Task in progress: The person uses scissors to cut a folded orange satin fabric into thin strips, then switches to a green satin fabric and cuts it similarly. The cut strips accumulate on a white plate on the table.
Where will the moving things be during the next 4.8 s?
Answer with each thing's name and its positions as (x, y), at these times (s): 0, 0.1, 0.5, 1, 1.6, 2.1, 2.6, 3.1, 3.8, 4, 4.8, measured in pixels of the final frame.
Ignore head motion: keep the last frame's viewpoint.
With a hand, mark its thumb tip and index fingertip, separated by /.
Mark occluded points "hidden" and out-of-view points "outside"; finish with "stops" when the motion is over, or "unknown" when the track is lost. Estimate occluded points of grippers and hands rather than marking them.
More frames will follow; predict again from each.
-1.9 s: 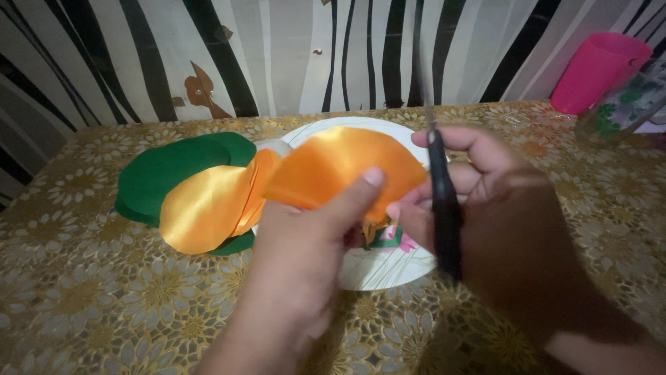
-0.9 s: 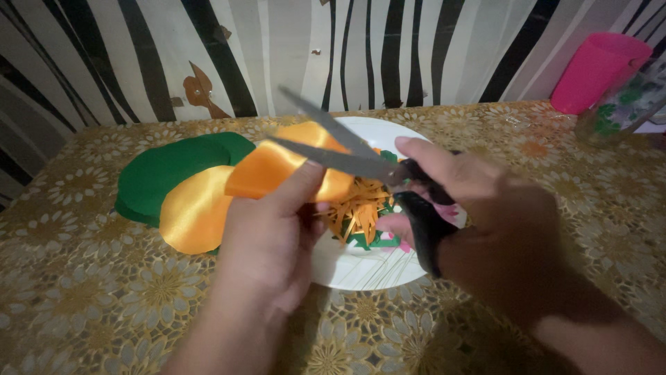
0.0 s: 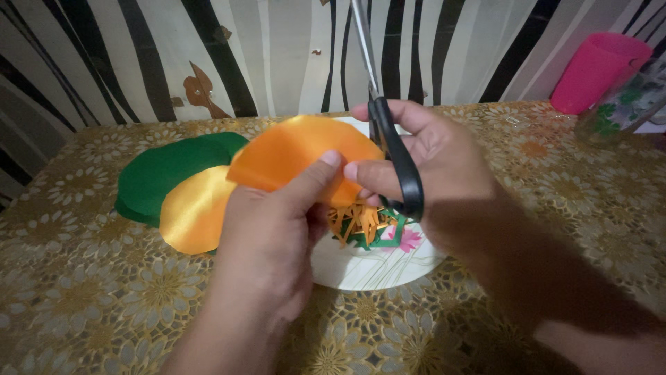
black-handled scissors: (378, 104) (380, 107) (382, 105) (390, 103) (406, 94) (392, 98) (392, 97) (397, 132) (385, 197) (381, 201) (392, 202)
folded orange satin piece: (302, 158) (318, 157) (333, 155) (335, 155) (337, 144) (315, 150) (310, 161) (273, 162) (285, 169) (284, 169) (290, 175)
left hand: (323, 166)/(325, 158) (279, 140)/(265, 128) (218, 147)/(223, 142) (202, 152)/(230, 159) (301, 206)/(321, 254) (341, 157)/(346, 153) (328, 162)/(322, 151) (307, 162)/(305, 154) (321, 169)/(314, 161) (320, 171)/(314, 168) (329, 173)/(319, 165)
right hand: (352, 172)/(353, 120) (348, 170)/(354, 121) (354, 167)/(361, 121) (360, 169)/(365, 121) (377, 158)/(367, 110) (366, 169)/(361, 116) (370, 167)/(370, 116) (380, 215)/(383, 141) (389, 262)/(379, 240) (378, 275)/(372, 247) (382, 291)/(393, 237)

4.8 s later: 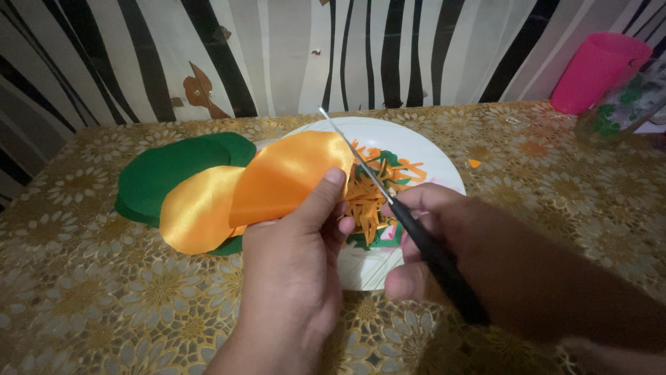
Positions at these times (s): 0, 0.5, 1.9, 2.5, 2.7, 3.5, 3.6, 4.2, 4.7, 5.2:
black-handled scissors: (392, 202) (385, 204) (388, 208) (388, 213) (388, 212) (394, 206) (394, 208) (397, 208) (385, 212) (389, 186)
folded orange satin piece: (291, 175) (292, 175) (291, 170) (296, 170) (295, 170) (305, 175) (305, 174) (284, 164) (285, 167) (295, 181)
left hand: (330, 174)/(320, 165) (335, 175)/(326, 168) (335, 175)/(324, 163) (340, 175)/(327, 160) (343, 173)/(336, 161) (351, 183)/(335, 169) (349, 182)/(335, 170) (313, 168)/(308, 154) (314, 168)/(311, 149) (325, 179)/(319, 177)
right hand: (383, 291)/(394, 237) (377, 283)/(372, 242) (380, 293)/(399, 254) (392, 299)/(390, 237) (379, 305)/(382, 246) (386, 288)/(390, 241) (392, 291)/(394, 247) (389, 300)/(396, 234) (375, 293)/(391, 250) (361, 234)/(388, 243)

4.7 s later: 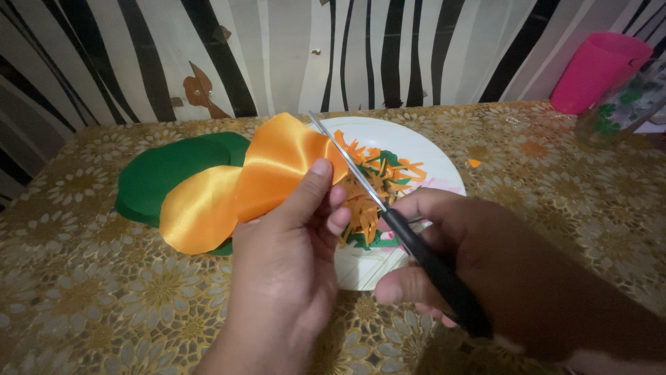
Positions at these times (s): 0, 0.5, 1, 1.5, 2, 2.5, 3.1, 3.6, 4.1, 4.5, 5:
black-handled scissors: (386, 211) (390, 185) (391, 205) (378, 213) (373, 220) (374, 234) (365, 211) (357, 209) (357, 190) (355, 193) (359, 197)
folded orange satin piece: (286, 167) (296, 180) (293, 214) (293, 214) (303, 200) (304, 191) (292, 174) (289, 166) (292, 164) (291, 165) (275, 159)
left hand: (315, 167)/(311, 148) (325, 179)/(320, 176) (329, 209)/(312, 198) (332, 206)/(310, 181) (343, 190)/(323, 173) (346, 187)/(326, 172) (332, 167)/(318, 149) (327, 160)/(317, 147) (322, 150)/(322, 142) (322, 160)/(318, 150) (289, 165)/(287, 164)
right hand: (375, 293)/(392, 250) (361, 233)/(389, 243) (370, 266)/(401, 263) (370, 268)/(382, 260) (392, 247)/(381, 246) (369, 251)/(353, 241) (362, 242)/(343, 221) (363, 230)/(345, 216) (371, 206)/(355, 227) (342, 258)/(348, 230) (342, 261)/(365, 224)

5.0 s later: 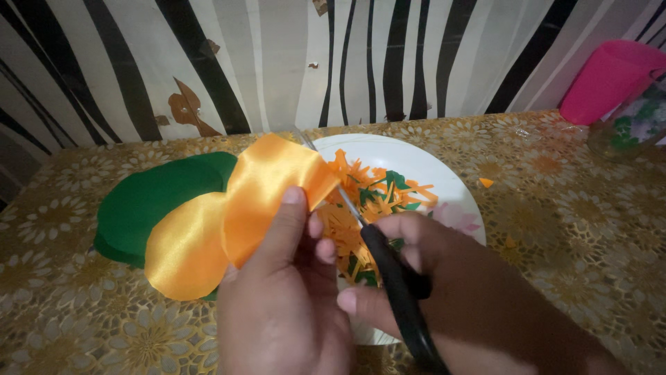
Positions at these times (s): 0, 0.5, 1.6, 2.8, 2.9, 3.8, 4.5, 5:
black-handled scissors: (365, 227) (365, 238) (366, 245) (442, 166) (436, 168) (414, 191) (379, 227) (379, 234)
folded orange satin piece: (273, 191) (256, 196) (282, 198) (381, 216) (382, 218) (282, 177) (284, 186) (289, 185)
left hand: (288, 198)/(285, 194) (279, 208)/(275, 203) (302, 210)/(295, 202) (391, 237)/(392, 217) (389, 234)/(386, 218) (280, 192)/(290, 190) (288, 198)/(292, 197) (292, 194)/(298, 194)
right hand: (351, 302)/(372, 255) (352, 328)/(374, 268) (356, 344)/(365, 270) (413, 236)/(423, 201) (411, 238)/(422, 196) (378, 286)/(398, 205) (368, 338)/(384, 266) (371, 327)/(401, 280)

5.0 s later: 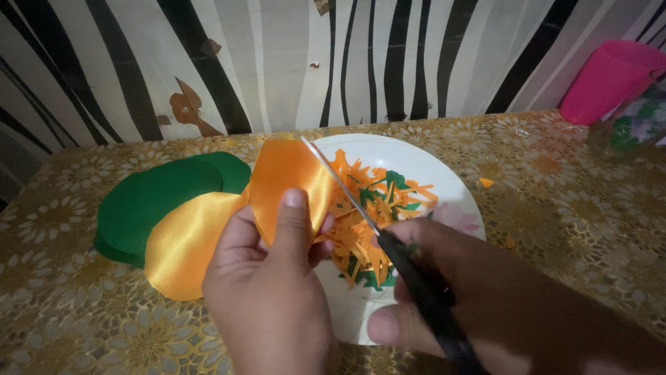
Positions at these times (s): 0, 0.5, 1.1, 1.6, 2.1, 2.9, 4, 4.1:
black-handled scissors: (380, 234) (382, 239) (386, 244) (401, 258) (391, 245) (408, 242) (402, 247) (415, 237)
folded orange satin piece: (289, 185) (298, 186) (292, 186) (280, 185) (312, 187) (303, 187) stops
left hand: (292, 194)/(298, 194) (300, 197)/(305, 196) (291, 194)/(298, 192) (281, 192)/(286, 184) (313, 196)/(322, 203) (301, 195)/(314, 201) (297, 193)/(308, 193) (300, 196)/(312, 198)
right hand: (372, 329)/(402, 281) (382, 336)/(393, 263) (388, 340)/(402, 270) (426, 349)/(416, 277) (398, 307)/(405, 273) (411, 348)/(401, 256) (409, 349)/(422, 265) (420, 287)/(421, 261)

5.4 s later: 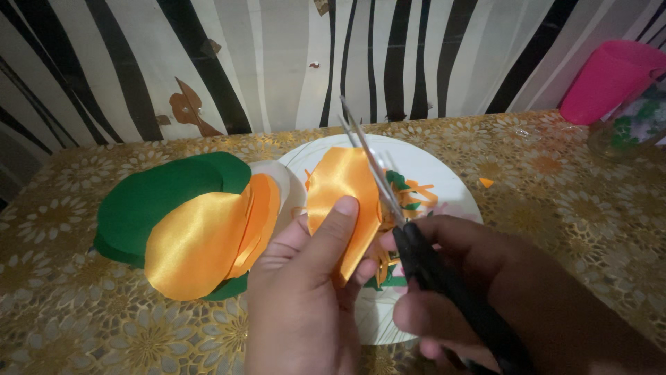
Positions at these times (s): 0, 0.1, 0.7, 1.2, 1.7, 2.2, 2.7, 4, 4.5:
black-handled scissors: (404, 225) (406, 224) (401, 241) (385, 253) (380, 258) (380, 262) (385, 252) (399, 233) (404, 251)
folded orange satin piece: (343, 200) (346, 200) (286, 186) (298, 189) (293, 189) (282, 186) (308, 191) (318, 201) (305, 197)
left hand: (341, 205)/(355, 199) (342, 208)/(353, 205) (286, 196)/(292, 185) (296, 200)/(307, 182) (293, 201)/(304, 183) (284, 197)/(296, 186) (306, 199)/(321, 182) (319, 203)/(335, 185) (300, 200)/(319, 187)
right hand: (397, 301)/(403, 266) (396, 305)/(408, 268) (413, 367)/(404, 256) (397, 374)/(387, 267) (386, 373)/(374, 272) (406, 344)/(402, 268) (393, 360)/(391, 268) (392, 338)/(404, 266) (422, 365)/(406, 254)

